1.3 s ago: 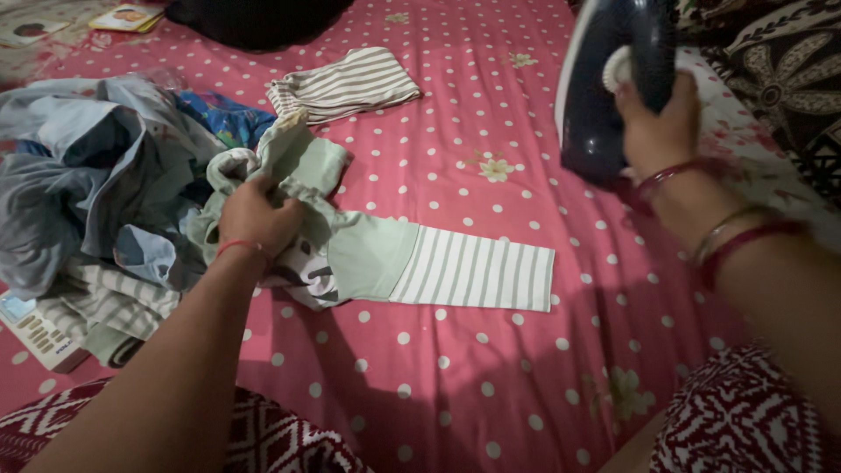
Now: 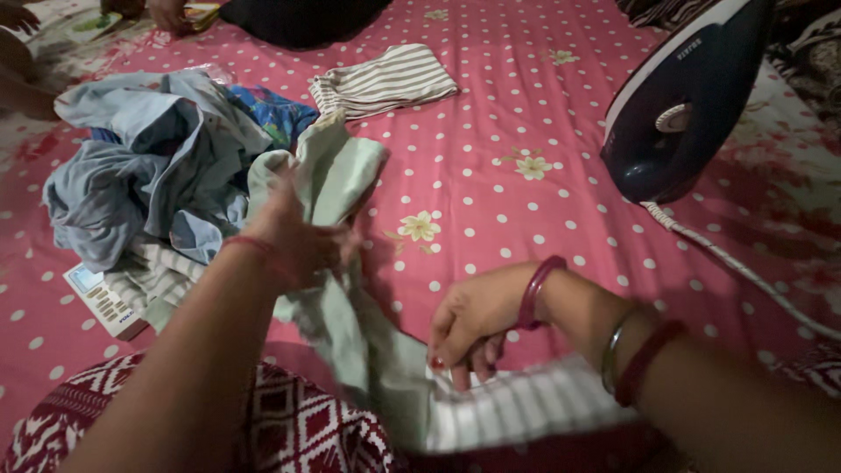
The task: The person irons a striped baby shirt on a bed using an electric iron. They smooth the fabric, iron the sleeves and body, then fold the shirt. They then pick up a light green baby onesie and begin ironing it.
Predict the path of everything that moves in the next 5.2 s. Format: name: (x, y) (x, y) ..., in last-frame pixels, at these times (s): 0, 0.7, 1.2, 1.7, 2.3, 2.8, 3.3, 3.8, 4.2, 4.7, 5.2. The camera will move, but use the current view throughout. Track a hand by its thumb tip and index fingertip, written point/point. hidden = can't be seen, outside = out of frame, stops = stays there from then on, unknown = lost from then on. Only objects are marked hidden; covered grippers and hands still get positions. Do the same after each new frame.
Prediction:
dark blue and white electric iron: (683, 102) (683, 102) (683, 102) (683, 102) (683, 102) (683, 102) (683, 102) (683, 102) (683, 102) (568, 173) (502, 232)
light green baby shirt with striped sleeves: (339, 282) (254, 170) (321, 211) (325, 47) (330, 196) (337, 204) (337, 196) (344, 197) (347, 201) (341, 204) (334, 204)
left hand: (290, 170)/(359, 237) (154, 84)/(207, 77) (221, 168)/(250, 160) (230, 9)/(225, 13) (328, 214)/(290, 226) (315, 202)/(304, 200) (316, 206)/(302, 205) (351, 223)/(314, 226) (344, 208)/(303, 228) (334, 207)/(312, 231) (314, 201)/(297, 215)
right hand: (442, 361)/(445, 369) (451, 202)/(436, 233) (478, 175)/(469, 184) (592, 85)/(596, 103) (539, 219)/(561, 227) (533, 212)/(532, 219) (557, 195)/(561, 188) (570, 240)/(567, 196) (624, 193)/(675, 185) (529, 143)/(564, 146) (459, 212)/(513, 191)

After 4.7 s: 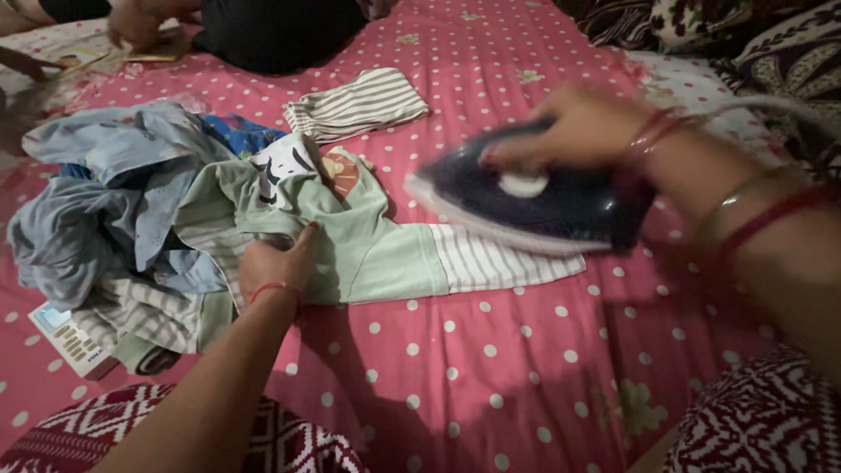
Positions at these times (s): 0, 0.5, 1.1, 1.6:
dark blue and white electric iron: (539, 194) (461, 262) (477, 265) (465, 274)
left hand: (315, 229)/(293, 254) (294, 224)/(277, 239) (329, 266)/(335, 293) (310, 253)/(324, 283)
right hand: (502, 164)/(536, 165) (437, 232)/(490, 210) (440, 231)/(490, 204) (454, 259)/(483, 232)

